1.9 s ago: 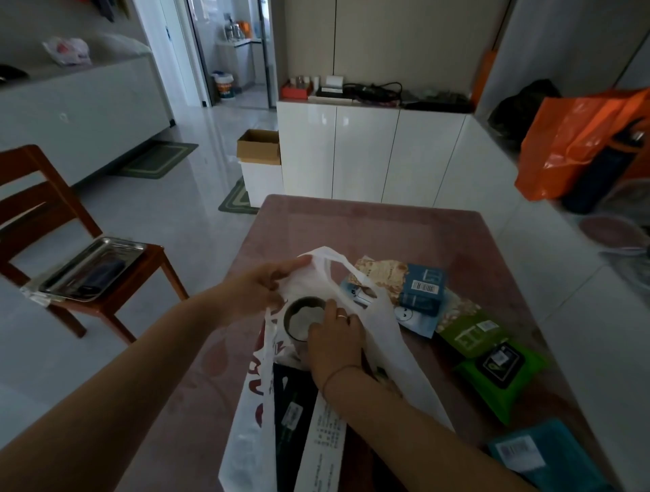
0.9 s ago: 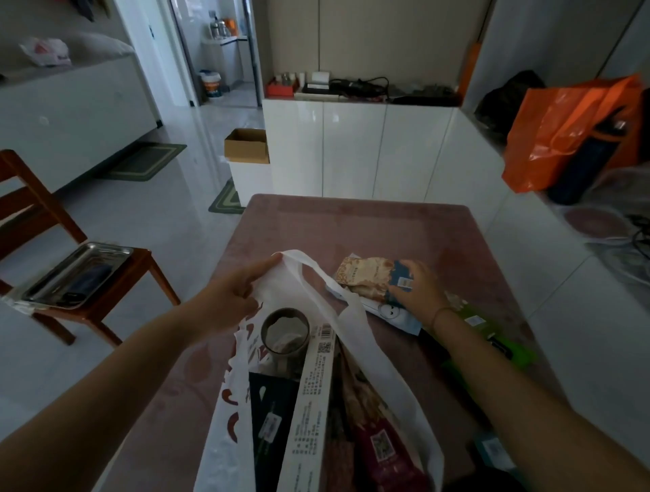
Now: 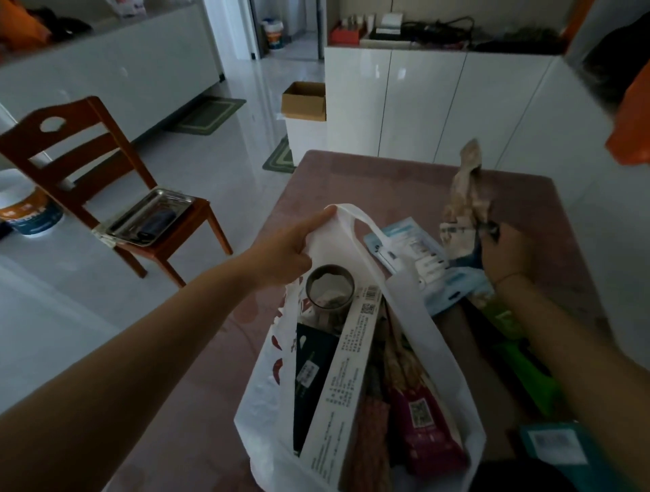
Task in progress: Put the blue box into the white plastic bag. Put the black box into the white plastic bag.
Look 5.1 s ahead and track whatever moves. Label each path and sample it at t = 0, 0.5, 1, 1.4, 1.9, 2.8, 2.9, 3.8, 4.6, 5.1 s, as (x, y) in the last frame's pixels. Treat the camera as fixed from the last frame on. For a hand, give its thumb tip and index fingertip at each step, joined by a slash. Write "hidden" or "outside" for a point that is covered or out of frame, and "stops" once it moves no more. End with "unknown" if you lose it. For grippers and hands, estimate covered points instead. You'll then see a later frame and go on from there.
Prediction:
white plastic bag: (355, 365) (348, 387) (346, 395) (352, 391) (356, 398) (334, 400) (335, 409) (338, 408) (351, 416) (342, 427)
blue and beige snack bag: (467, 211) (320, 410) (312, 376) (327, 449) stops
black container with white label: (518, 477) (518, 477) (518, 477) outside (575, 430) (409, 367) (435, 350) outside stops
teal pouch: (569, 456) (569, 456) (569, 456) (569, 456) (569, 456) (569, 456) (569, 456) (569, 456) outside (381, 402)
left hand: (316, 260)/(332, 202) (304, 271)/(324, 221) (317, 277)/(336, 230) (330, 280)/(360, 232) (311, 283)/(342, 240) (434, 257)/(431, 251) (450, 231)/(454, 226) (453, 257)/(471, 236) (474, 283)/(474, 266) (481, 248)/(449, 254)
right hand: (485, 228)/(491, 232) (362, 403)/(349, 411) (327, 347)/(353, 334) outside/(524, 412) (535, 423)/(611, 376) (394, 343)/(424, 330) (413, 324)/(446, 318) (534, 430)/(596, 407) (572, 417)/(566, 397) (409, 312)/(404, 307)

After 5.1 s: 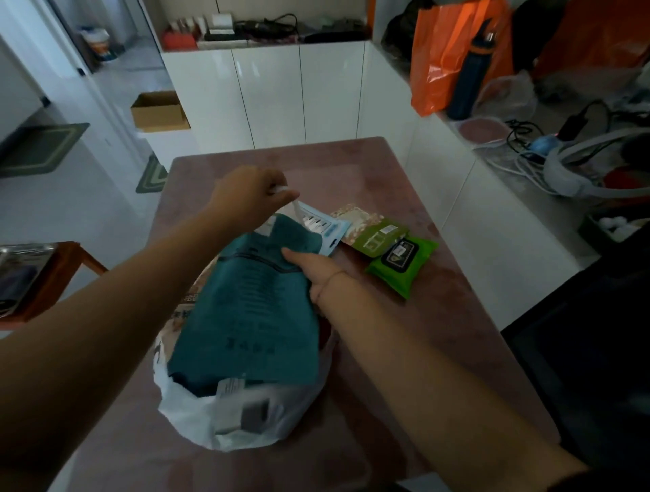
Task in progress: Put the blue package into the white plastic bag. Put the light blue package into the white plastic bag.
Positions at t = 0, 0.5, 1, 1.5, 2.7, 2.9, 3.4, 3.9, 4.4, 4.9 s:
white plastic bag: (244, 350) (234, 347) (249, 331) (268, 312) (227, 335) (226, 340) (243, 347) (283, 307) (295, 315) (295, 300)
teal pouch: (254, 309) (269, 306) (269, 306) (269, 306) (241, 299) (238, 302) (211, 286) (211, 286) (211, 286) (297, 300)
left hand: (297, 187)/(282, 199) (279, 177)/(270, 179) (264, 149)/(258, 154) (333, 399)/(323, 366) (255, 322)/(256, 329) (247, 322)/(250, 328) (215, 270)/(201, 295) (203, 213)/(176, 233) (170, 242)/(200, 250) (176, 238)/(164, 192)
right hand: (276, 254)/(274, 254) (303, 268)/(325, 248) (340, 259)/(350, 279) (341, 261)/(348, 285) (302, 321)/(296, 287) (310, 339)/(311, 327) (290, 209)/(290, 223) (379, 202)/(372, 224) (257, 263)/(236, 214) (251, 343)/(239, 260)

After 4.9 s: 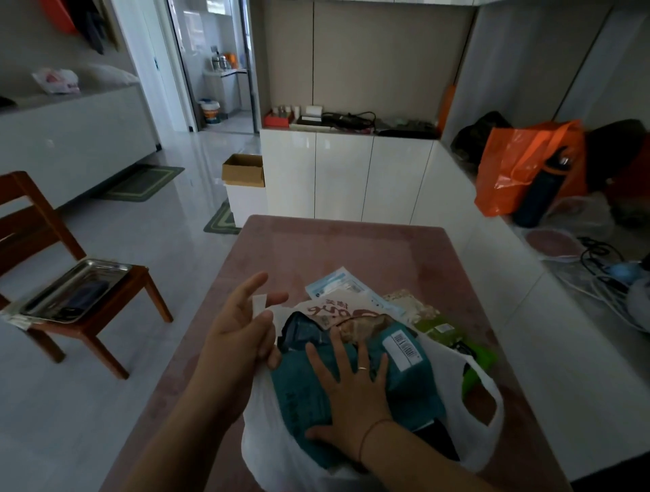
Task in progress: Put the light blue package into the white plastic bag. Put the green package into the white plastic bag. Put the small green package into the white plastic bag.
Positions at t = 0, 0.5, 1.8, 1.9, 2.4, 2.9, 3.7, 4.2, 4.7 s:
white plastic bag: (366, 404) (373, 363) (367, 373) (368, 374) (364, 414) (377, 422) (381, 389) (378, 400) (370, 415)
teal pouch: (355, 394) (365, 342) stops
light blue and white package: (350, 290) (350, 290) (349, 282) (358, 258) (349, 366) (365, 407) stops
green and beige nut package: (425, 318) (425, 318) (425, 318) (425, 318) hidden hidden (402, 309) (442, 213) (349, 426)
left hand: (270, 314)/(270, 271) (292, 289)/(300, 272) (308, 277)/(314, 276) (302, 279)/(311, 276) (259, 313)/(264, 282) (306, 321)/(306, 290) (324, 322)/(327, 300) (312, 319)/(311, 291) (284, 322)/(268, 277)
right hand: (301, 429)/(309, 339) (394, 245)/(389, 252) (355, 300)/(362, 295) (361, 268)/(365, 265) (370, 379)/(363, 366) (339, 332)/(340, 310) (407, 337)/(427, 312) (429, 230)/(436, 215) (305, 425)/(313, 383)

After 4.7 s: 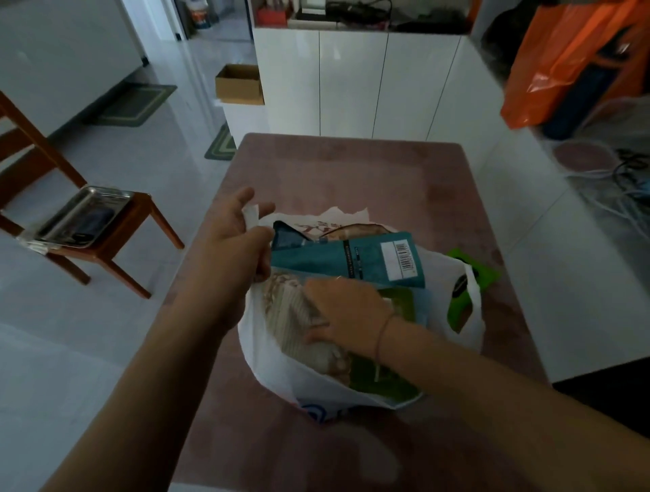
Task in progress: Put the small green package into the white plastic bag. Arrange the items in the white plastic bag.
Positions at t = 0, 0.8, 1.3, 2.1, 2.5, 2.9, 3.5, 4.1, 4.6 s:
white plastic bag: (357, 325) (361, 322) (366, 324) (338, 328) (328, 331) (345, 326) (345, 328) (356, 300) (360, 285)
green and beige nut package: (340, 335) (364, 345) stops
small bright green wipes pack: (467, 286) (457, 281) (460, 266) (378, 309) (302, 348) (302, 348) (302, 348) (302, 348) hidden
left hand: (266, 233)/(248, 185) (321, 226)/(308, 194) (305, 228)/(299, 198) (265, 232)/(272, 197) (293, 247)/(281, 197) (386, 354)/(404, 286) (330, 247)/(341, 233) (370, 238)/(364, 193) (389, 277)/(381, 235)
right hand: (296, 333)/(305, 297) (440, 259)/(477, 281) (435, 257)/(452, 262) (258, 389)/(283, 342) (406, 302)/(452, 261) (471, 278)/(447, 268) (433, 244)/(418, 234) (406, 220)/(413, 206) (379, 261)/(384, 242)

